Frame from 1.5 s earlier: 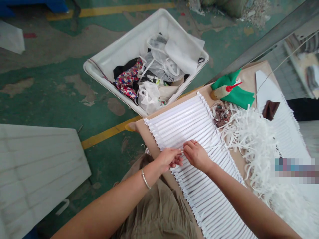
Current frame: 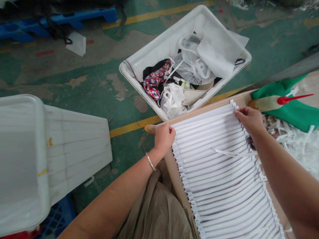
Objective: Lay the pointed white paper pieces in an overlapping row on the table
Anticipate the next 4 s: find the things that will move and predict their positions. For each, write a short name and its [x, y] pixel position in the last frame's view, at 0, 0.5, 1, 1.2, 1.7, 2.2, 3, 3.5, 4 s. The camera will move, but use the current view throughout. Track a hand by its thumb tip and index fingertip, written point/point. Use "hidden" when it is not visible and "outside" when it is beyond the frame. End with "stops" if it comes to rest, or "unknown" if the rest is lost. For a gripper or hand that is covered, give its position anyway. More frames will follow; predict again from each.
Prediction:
thin white strip: hidden hidden hidden hidden hidden [210, 148] [199, 134] [203, 117] [201, 115]
left hand: [171, 129]/[172, 133] [172, 129]/[172, 133] [173, 128]/[173, 132] [173, 128]/[173, 132] [172, 128]/[173, 131] [184, 144]/[186, 143] [166, 137]/[167, 141] [170, 126]/[170, 130] [170, 126]/[170, 128]
right hand: [234, 112]/[236, 114] [233, 110]/[234, 112] [232, 109]/[233, 111] [231, 109]/[232, 111] [231, 109]/[234, 110] [217, 157]/[218, 152] [230, 138]/[230, 140] [234, 109]/[237, 112] [230, 105]/[233, 108]

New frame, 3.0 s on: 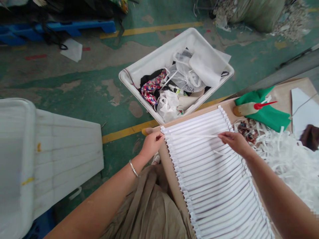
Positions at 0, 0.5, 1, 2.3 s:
thin white strip: [192, 135] [196, 120] [194, 118] [194, 117]
left hand: [163, 137]/[164, 141] [166, 128]/[167, 131] [167, 128]/[167, 130] [167, 127]/[165, 126]
right hand: [218, 137]/[219, 139] [221, 113]/[224, 116] [218, 109]/[221, 113] [222, 108]/[223, 109]

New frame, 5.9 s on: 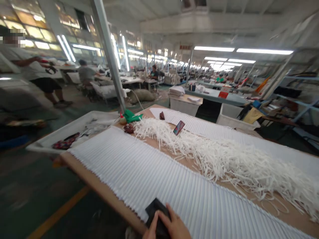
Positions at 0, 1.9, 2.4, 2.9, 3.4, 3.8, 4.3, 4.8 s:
dark brown folded pad: [158, 214] [155, 154] [153, 153] [137, 176] [137, 179] [132, 183] [133, 168] [145, 146]
left hand: [160, 209]/[162, 208] [128, 194]/[120, 187] [125, 194]/[118, 187] [135, 174]/[140, 171] [129, 182]/[137, 183] [135, 185]/[135, 189] [122, 186]/[115, 181] [120, 185]/[113, 179]
right hand: outside/[158, 211] [155, 161]/[156, 154] [152, 151]/[154, 150] [138, 181]/[140, 173] [140, 183]/[137, 182] [138, 189]/[135, 178] [138, 173]/[136, 166] [145, 150]/[146, 146]

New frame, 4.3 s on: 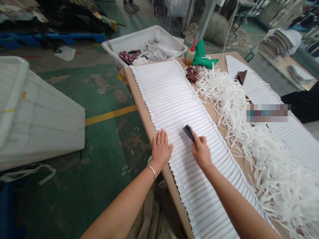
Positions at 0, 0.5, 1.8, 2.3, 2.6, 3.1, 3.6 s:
dark brown folded pad: [189, 133] [209, 112] [152, 105] [168, 90] [176, 82] [158, 76] [144, 69]
left hand: [172, 144]/[167, 133] [169, 141]/[164, 129] [153, 109]/[150, 99] [148, 101]/[144, 92] [148, 100]/[145, 91] [145, 88]/[142, 80] [139, 72]/[135, 64]
right hand: [194, 144]/[194, 133] [208, 118]/[210, 113] [167, 103]/[168, 97] unknown

